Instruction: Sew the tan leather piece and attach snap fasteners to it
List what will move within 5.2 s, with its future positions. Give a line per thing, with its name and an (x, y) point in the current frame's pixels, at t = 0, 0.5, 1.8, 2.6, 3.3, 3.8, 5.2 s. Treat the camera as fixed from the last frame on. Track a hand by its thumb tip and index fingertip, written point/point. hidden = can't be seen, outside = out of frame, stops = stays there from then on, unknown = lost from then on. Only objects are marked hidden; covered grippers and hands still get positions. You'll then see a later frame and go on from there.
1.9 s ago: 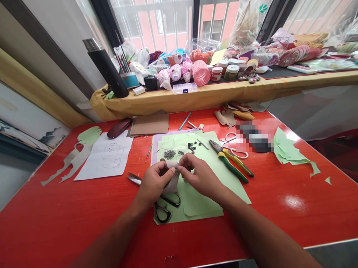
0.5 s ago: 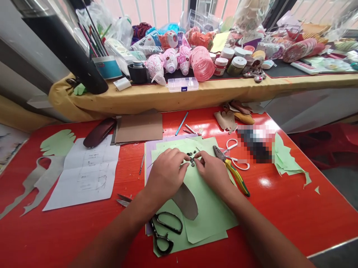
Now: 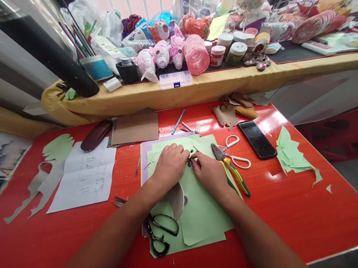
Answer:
tan leather piece: (176, 199) (170, 195) (178, 202) stops
small dark snap fastener: hidden (186, 154) (169, 164) (183, 165) (185, 168) hidden hidden
left hand: (184, 157)/(185, 159) (183, 157)/(185, 158) (168, 165)/(168, 161) (180, 167)/(184, 168) (182, 166)/(183, 168) (185, 154)/(186, 153) (181, 164)/(182, 164)
right hand: (193, 160)/(191, 159) (193, 161)/(191, 160) (198, 159)/(198, 161) (203, 153)/(205, 155) (196, 164)/(195, 164) (196, 164)/(193, 163) (196, 165)/(192, 162)

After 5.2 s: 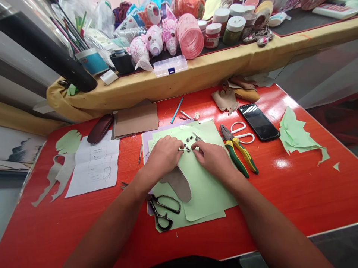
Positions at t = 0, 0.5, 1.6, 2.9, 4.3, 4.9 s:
small dark snap fastener: hidden (190, 148) (161, 170) (184, 158) (188, 156) (189, 157)
left hand: (181, 150)/(182, 150) (184, 148)/(188, 151) (160, 168)/(157, 168) (186, 158)/(185, 156) (190, 156)/(188, 151) (193, 158)/(190, 155)
right hand: (196, 151)/(192, 149) (199, 145)/(195, 144) (196, 142)/(195, 138) (189, 152)/(192, 155) (194, 153)/(194, 155) (194, 156)/(194, 157)

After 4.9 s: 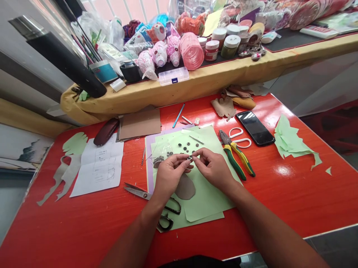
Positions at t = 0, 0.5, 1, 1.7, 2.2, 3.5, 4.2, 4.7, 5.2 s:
small dark snap fastener: (191, 156) (190, 158) (189, 159) (190, 158) (190, 159) (189, 159) (188, 161) (198, 150) (201, 147)
left hand: (193, 159)/(190, 157) (193, 158)/(190, 158) (191, 159)/(187, 160) (193, 159)/(188, 159) (193, 160)/(188, 159) (190, 160)/(189, 157) (189, 163)/(188, 159) (190, 167)/(197, 167) (178, 155)/(180, 153)
right hand: (194, 158)/(194, 159) (194, 161)/(191, 161) (189, 162)/(189, 162) (192, 160)/(190, 161) (191, 159)/(191, 161) (192, 160)/(193, 162) (191, 162)/(189, 163) (199, 151)/(199, 153) (202, 147)/(203, 150)

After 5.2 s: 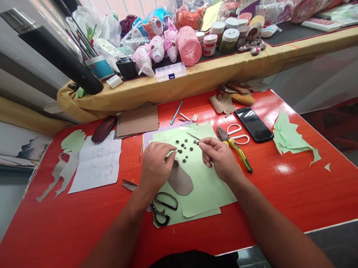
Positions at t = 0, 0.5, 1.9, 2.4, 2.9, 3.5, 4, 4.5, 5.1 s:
small dark snap fastener: (198, 143) (197, 143) (197, 143) (196, 144) (193, 148) (191, 151) (195, 146) stops
left hand: (175, 152)/(178, 150) (180, 144)/(181, 145) (194, 161)/(194, 164) (188, 160)/(191, 162) (190, 151)/(191, 151) (188, 152)/(188, 153) (191, 162)/(190, 164) stops
right hand: (199, 143)/(200, 146) (198, 144)/(199, 146) (197, 143)/(199, 146) (197, 144)/(198, 147) (194, 147)/(195, 151) (192, 150)/(192, 154) (196, 145)/(196, 149) stops

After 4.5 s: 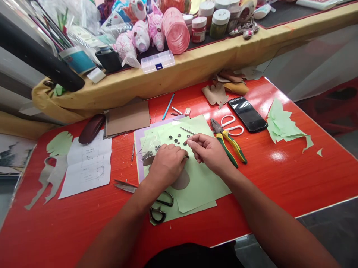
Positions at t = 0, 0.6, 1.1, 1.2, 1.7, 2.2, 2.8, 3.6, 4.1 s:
small dark snap fastener: (187, 156) (188, 157) (189, 155) (190, 155) (190, 155) (174, 142) (161, 136) (178, 157) hidden
left hand: (184, 156)/(184, 158) (185, 156)/(184, 159) (187, 156)/(185, 158) (188, 156)/(185, 158) (187, 155)/(187, 158) (175, 144)/(175, 142) (161, 137)/(162, 138) (180, 156)/(183, 157) (188, 156)/(187, 161)

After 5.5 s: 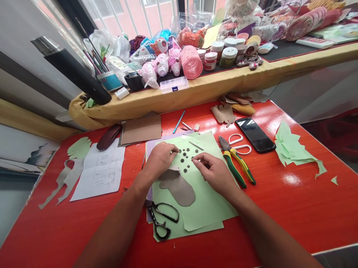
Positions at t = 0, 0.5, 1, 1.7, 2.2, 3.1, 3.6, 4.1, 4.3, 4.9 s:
tan leather piece: (179, 187) (179, 187) (179, 187) (180, 191) (186, 193) (189, 200) (187, 197) (188, 194) (192, 196) (185, 188)
small dark snap fastener: (192, 159) (192, 158) (191, 160) (196, 154) (199, 152) (196, 150) (196, 153) (197, 156) (196, 159) (190, 171)
left hand: (175, 151)/(179, 153) (170, 148)/(174, 148) (167, 173)/(170, 162) (176, 169)/(179, 171) (174, 173)/(180, 174) (179, 178)/(185, 180) (176, 176)/(182, 178) (184, 191)/(183, 200) (183, 175)/(191, 188) (181, 179)/(181, 194)
right hand: (194, 160)/(193, 164) (193, 160)/(194, 164) (192, 162)/(192, 165) (197, 156)/(197, 158) (200, 154)/(200, 156) (198, 152)/(197, 150) (198, 153)/(198, 152) (197, 155)/(200, 156) (196, 159)/(200, 160) (190, 170)/(193, 172)

